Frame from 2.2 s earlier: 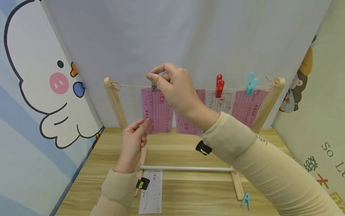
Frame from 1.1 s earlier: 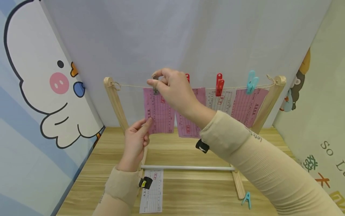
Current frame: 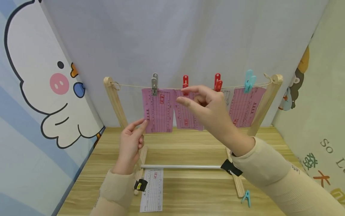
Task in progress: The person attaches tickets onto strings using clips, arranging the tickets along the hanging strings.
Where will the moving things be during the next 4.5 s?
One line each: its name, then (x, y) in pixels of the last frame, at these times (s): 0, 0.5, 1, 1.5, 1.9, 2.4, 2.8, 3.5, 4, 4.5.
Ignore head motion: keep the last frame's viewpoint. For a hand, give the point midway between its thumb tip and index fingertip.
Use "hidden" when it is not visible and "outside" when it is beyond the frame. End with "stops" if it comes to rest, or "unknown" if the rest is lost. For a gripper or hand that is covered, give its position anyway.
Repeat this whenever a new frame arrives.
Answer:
left hand: (146, 120) (145, 124) (145, 131) (146, 140) (145, 147) (144, 153) (144, 159) (145, 168) (144, 174) (147, 183)
right hand: (177, 98) (196, 110) (212, 121) (223, 135) (232, 145) (239, 156) (245, 163) (250, 173) (246, 187) (240, 193)

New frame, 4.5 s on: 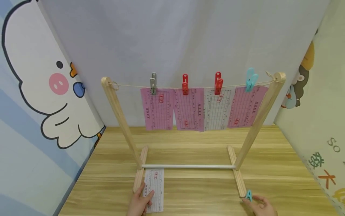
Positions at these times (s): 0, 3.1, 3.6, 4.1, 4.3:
white paper ticket: (154, 190) (161, 189) (162, 188) (161, 189) (158, 182)
light blue plastic clip: (249, 196) hidden hidden (256, 185) (252, 180)
left hand: (148, 182) (154, 192) (153, 190) (151, 184) (149, 177)

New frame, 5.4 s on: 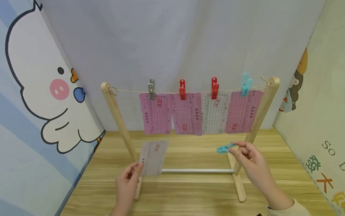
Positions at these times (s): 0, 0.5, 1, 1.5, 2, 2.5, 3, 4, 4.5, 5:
white paper ticket: (153, 158) (149, 149) (145, 144) (142, 138) (139, 129) (137, 122) (133, 116) stops
light blue plastic clip: (225, 148) (217, 134) (211, 122) (186, 105) (166, 94) (148, 89) (138, 88) (130, 90) (130, 86) (128, 88)
left hand: (142, 160) (138, 154) (136, 149) (132, 144) (129, 136) (127, 128) (124, 122) (124, 119) (123, 119) (121, 119)
right hand: (226, 145) (217, 134) (209, 121) (187, 104) (164, 92) (145, 86) (134, 83) (125, 86) (124, 83) (144, 68)

